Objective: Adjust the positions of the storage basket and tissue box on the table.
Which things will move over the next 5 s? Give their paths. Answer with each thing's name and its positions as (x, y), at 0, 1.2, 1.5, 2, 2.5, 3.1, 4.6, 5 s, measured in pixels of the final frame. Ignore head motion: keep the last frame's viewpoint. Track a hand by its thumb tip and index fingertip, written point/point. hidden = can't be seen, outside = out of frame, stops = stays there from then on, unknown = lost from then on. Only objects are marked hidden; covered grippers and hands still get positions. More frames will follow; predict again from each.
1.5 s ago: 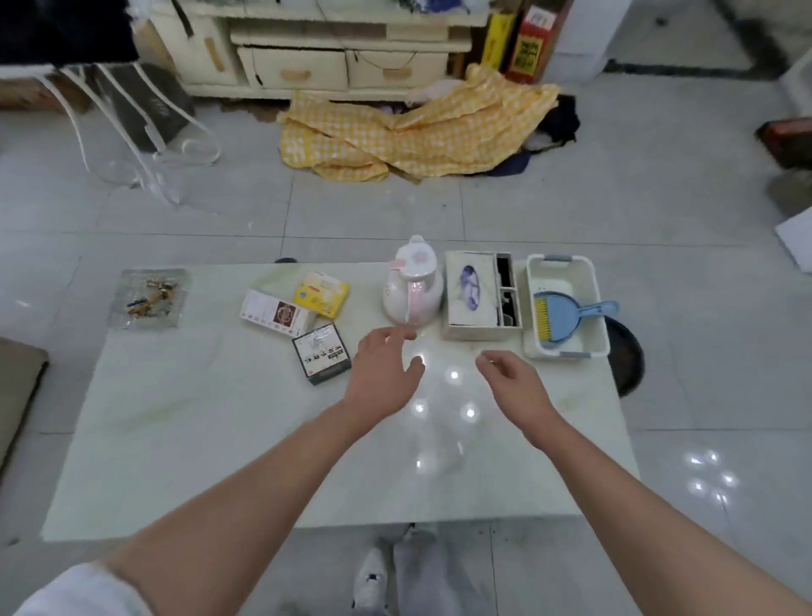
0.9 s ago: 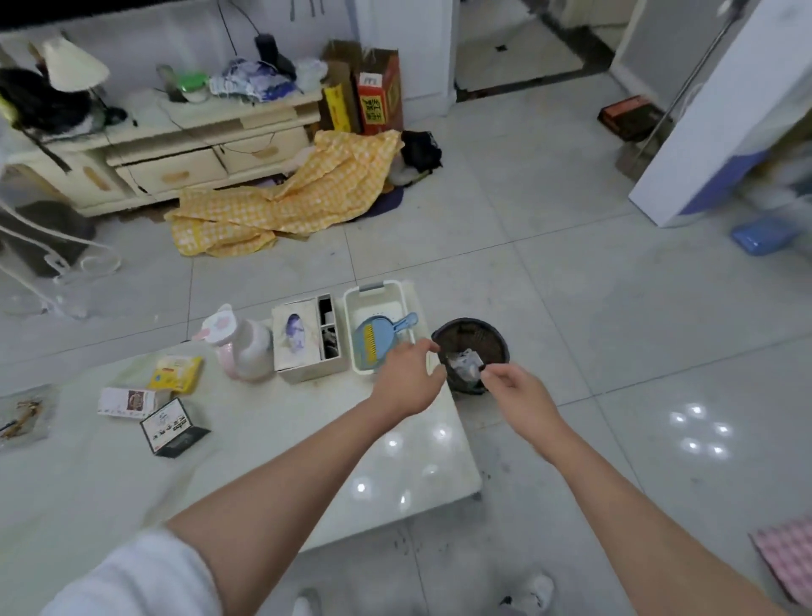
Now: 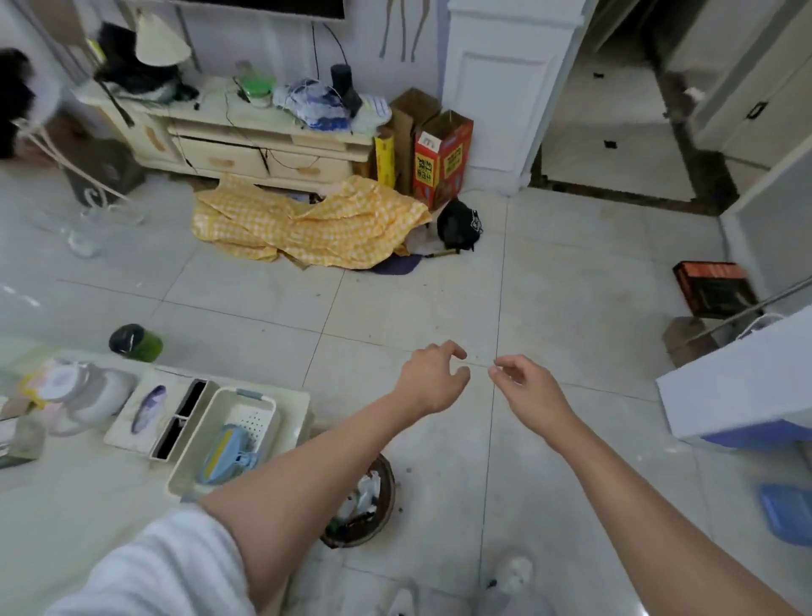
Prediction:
left hand: (465, 367)/(459, 357) (205, 155)/(199, 166) (143, 168)/(137, 179) (102, 257)/(104, 270) (137, 348)/(138, 360) (169, 376)/(171, 390) (158, 362)/(146, 365) (121, 362)/(111, 365)
right hand: (489, 369)/(489, 365) (207, 130)/(206, 139) (139, 149)/(141, 159) (77, 233)/(82, 247) (133, 346)/(134, 357) (147, 356)/(142, 368) (105, 373)/(92, 398) (84, 361)/(77, 370)

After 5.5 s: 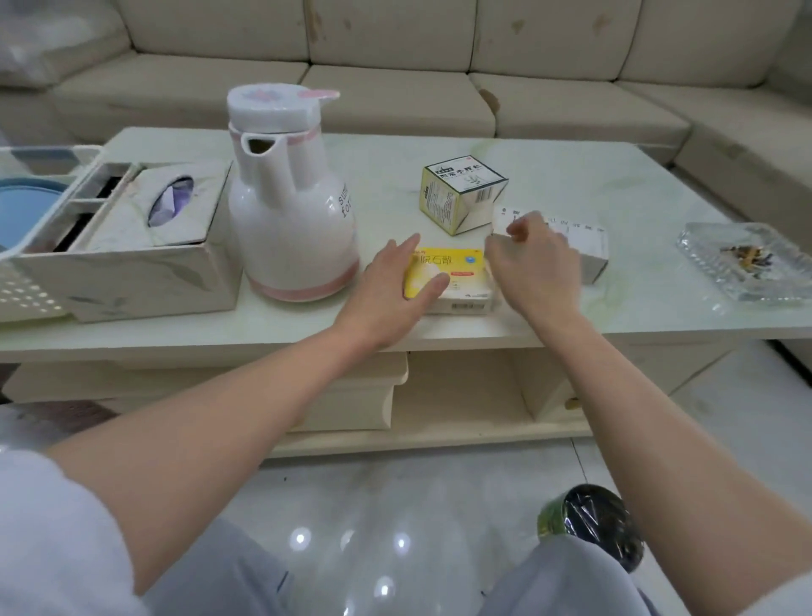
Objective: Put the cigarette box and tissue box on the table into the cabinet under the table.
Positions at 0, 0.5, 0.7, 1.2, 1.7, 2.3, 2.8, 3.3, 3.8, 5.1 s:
yellow and white flat pack: (452, 278) (465, 305) (489, 425) (466, 429) (455, 398) (446, 398) stops
long white carton with dark emblem: (574, 245) (539, 282) (568, 358) (501, 390) (497, 391) (504, 418) stops
black-edged cube box: (462, 193) (462, 193) (462, 193) (462, 193) (462, 193) (462, 193) (481, 216) (529, 411) (500, 380) (503, 380)
cream cabinet door with wooden handle: (628, 378) (628, 378) (628, 378) (628, 378) (628, 378) (628, 378) (628, 378) (628, 378) (628, 378) (755, 445)
left hand: (444, 277)/(417, 236) (458, 349)/(443, 269) (463, 470)/(485, 390) (459, 459)/(456, 417) (438, 418)/(446, 385) (484, 315)/(490, 284) (462, 305)/(471, 291) (465, 308)/(472, 290) (481, 324)/(494, 298) (611, 344)/(625, 304)
right hand: (492, 240)/(512, 232) (550, 322)/(563, 264) (594, 410)/(584, 341) (499, 413)/(518, 393) (510, 436)/(504, 399) (497, 217)/(517, 205) (482, 242)/(504, 193) (526, 447)/(552, 398) (501, 405)/(525, 391) (706, 508)/(724, 513)

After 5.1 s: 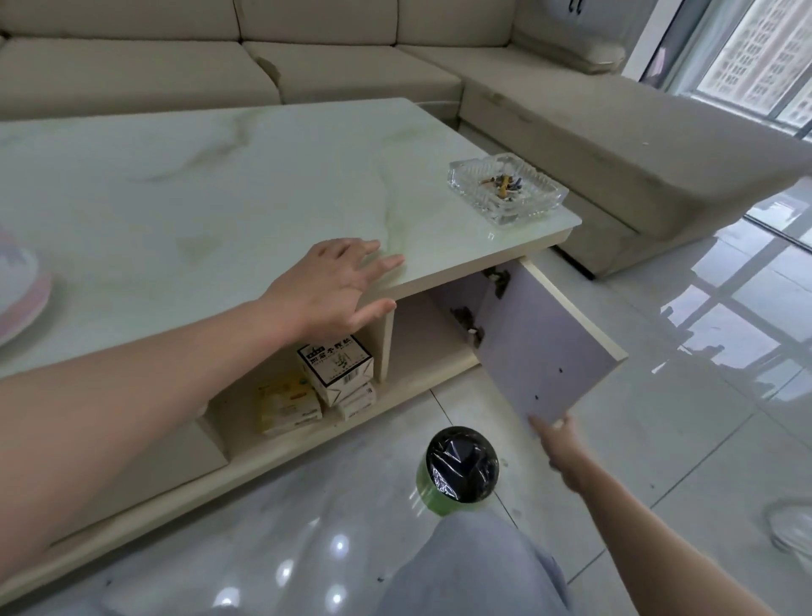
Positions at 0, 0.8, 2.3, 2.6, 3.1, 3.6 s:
green tub with black lid: (457, 470) (451, 349) (414, 337) hidden hidden hidden
cream cabinet door with wooden handle: (546, 345) (557, 335) (490, 355) (452, 335) (433, 326) (433, 326)
left hand: (393, 298)/(401, 253) (392, 298)/(399, 258) (362, 281)/(368, 268) (277, 290)/(293, 274) (280, 293)/(291, 271) (276, 289)/(289, 266)
right hand: (526, 413)/(542, 410) (485, 357)/(473, 352) (484, 406)/(502, 380) (431, 355)/(449, 340) (383, 409)/(390, 405) (329, 414)/(331, 418)

